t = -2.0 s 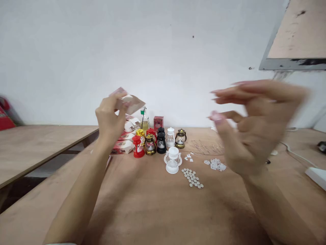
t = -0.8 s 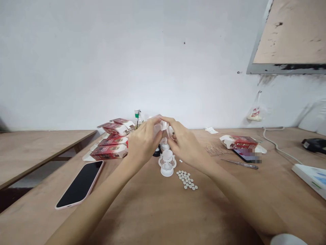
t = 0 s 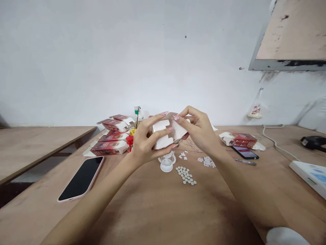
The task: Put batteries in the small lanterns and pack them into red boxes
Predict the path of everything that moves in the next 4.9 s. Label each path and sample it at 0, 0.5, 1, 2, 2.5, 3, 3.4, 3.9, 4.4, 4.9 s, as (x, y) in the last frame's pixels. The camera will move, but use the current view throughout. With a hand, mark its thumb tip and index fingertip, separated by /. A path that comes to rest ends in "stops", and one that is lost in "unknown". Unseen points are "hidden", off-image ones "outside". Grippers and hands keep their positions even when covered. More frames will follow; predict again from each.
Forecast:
red printed cardboard box: (165, 132) (155, 129) (155, 133) (159, 133) (160, 135) (162, 141) (169, 136) (179, 122) (160, 131) (152, 160)
small white lantern: (167, 162) (167, 162) (167, 162) (167, 162) (167, 162) (167, 162) (167, 162) (167, 159) (153, 150) (152, 129)
left hand: (174, 143)/(174, 131) (159, 127)/(159, 120) (164, 135)/(162, 125) (171, 139)/(162, 129) (169, 138)/(164, 130) (170, 154)/(160, 151) (166, 151)/(171, 135) (168, 159)/(170, 150) (151, 144)/(153, 135) (146, 117)/(149, 113)
right hand: (173, 116)/(178, 123) (175, 120)/(171, 119) (168, 131)/(172, 123) (168, 131)/(171, 118) (163, 133)/(164, 123) (172, 110)/(153, 119) (172, 125)/(169, 121) (182, 120)/(185, 114) (162, 140)/(160, 128) (153, 162)/(146, 147)

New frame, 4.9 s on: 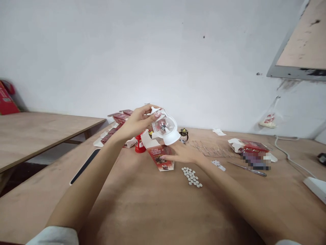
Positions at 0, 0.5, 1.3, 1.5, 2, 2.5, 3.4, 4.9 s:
small white lantern: (165, 127) (155, 128) (158, 128) (159, 129) (159, 131) (160, 133) (159, 134) (159, 137)
left hand: (162, 114)/(164, 111) (158, 120)/(158, 113) (161, 119)/(160, 116) (159, 119)/(158, 116) (162, 124)/(161, 119) (163, 123)/(163, 116) (164, 126)/(160, 123) (155, 132)/(162, 133)
right hand: (162, 158)/(156, 143) (167, 154)/(164, 150) (169, 151)/(167, 151) (168, 149)/(167, 148) (168, 147)/(167, 142) (172, 140)/(170, 145) (169, 143)/(165, 146) (168, 144)/(163, 147)

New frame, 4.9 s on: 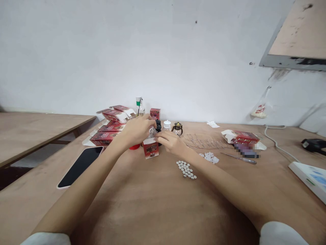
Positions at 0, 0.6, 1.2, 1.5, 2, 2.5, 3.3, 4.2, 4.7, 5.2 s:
red printed cardboard box: (151, 147) (150, 147) (148, 148) (148, 148) (148, 148) (153, 155) (158, 155) (158, 155) (158, 156) (155, 158)
left hand: (147, 127)/(155, 128) (153, 131)/(153, 132) (147, 136)/(149, 135) (146, 137)/(149, 137) (146, 138)/(152, 136) (154, 142)/(156, 141) (155, 145)/(162, 131) (160, 139)/(158, 134) (159, 141)/(162, 141) (158, 146)/(159, 146)
right hand: (161, 139)/(155, 143) (159, 139)/(155, 142) (154, 142)/(155, 144) (156, 140)/(156, 143) (157, 140)/(155, 144) (156, 142)/(157, 144) (160, 140)/(160, 133) (163, 139)/(161, 132) (166, 137)/(164, 128) (159, 156)/(153, 138)

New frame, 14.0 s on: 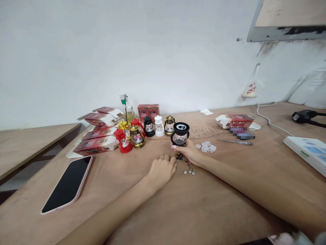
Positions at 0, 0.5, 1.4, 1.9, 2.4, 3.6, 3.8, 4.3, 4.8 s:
small black lantern: (180, 135) (172, 134) (168, 141) (169, 145) (168, 142) (169, 141) (169, 140) stops
left hand: (175, 164)/(172, 163) (174, 165)/(172, 166) (159, 141)/(156, 152) (164, 146)/(160, 147) (155, 144)/(159, 144) (163, 134)/(154, 141) (164, 137)/(160, 141) (163, 139)/(165, 140) (162, 137)/(163, 137)
right hand: (172, 148)/(173, 142) (166, 148)/(166, 140) (165, 152)/(165, 141) (167, 149)/(166, 140) (167, 148)/(167, 140) stops

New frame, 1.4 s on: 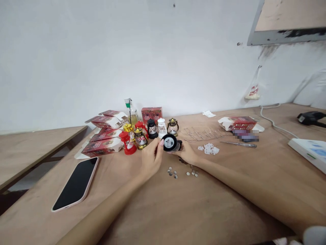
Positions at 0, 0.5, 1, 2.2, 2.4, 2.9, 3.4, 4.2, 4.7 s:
small black lantern: (171, 143) (172, 147) (171, 144) (172, 143) (172, 142) (172, 142) (173, 141) (177, 135) (177, 135)
left hand: (162, 143)/(160, 153) (168, 148)/(164, 148) (159, 146)/(163, 146) (166, 136)/(158, 143) (168, 138)/(164, 143) (167, 141)/(168, 142) (166, 138)/(166, 139) (177, 182)/(166, 169) (173, 168)/(168, 167)
right hand: (168, 153)/(169, 143) (170, 151)/(169, 142) (170, 149)/(171, 141) (168, 151)/(169, 140) (168, 151)/(169, 139) (168, 151)/(170, 141) (169, 151)/(171, 140) (171, 146)/(173, 138) (171, 146)/(173, 138)

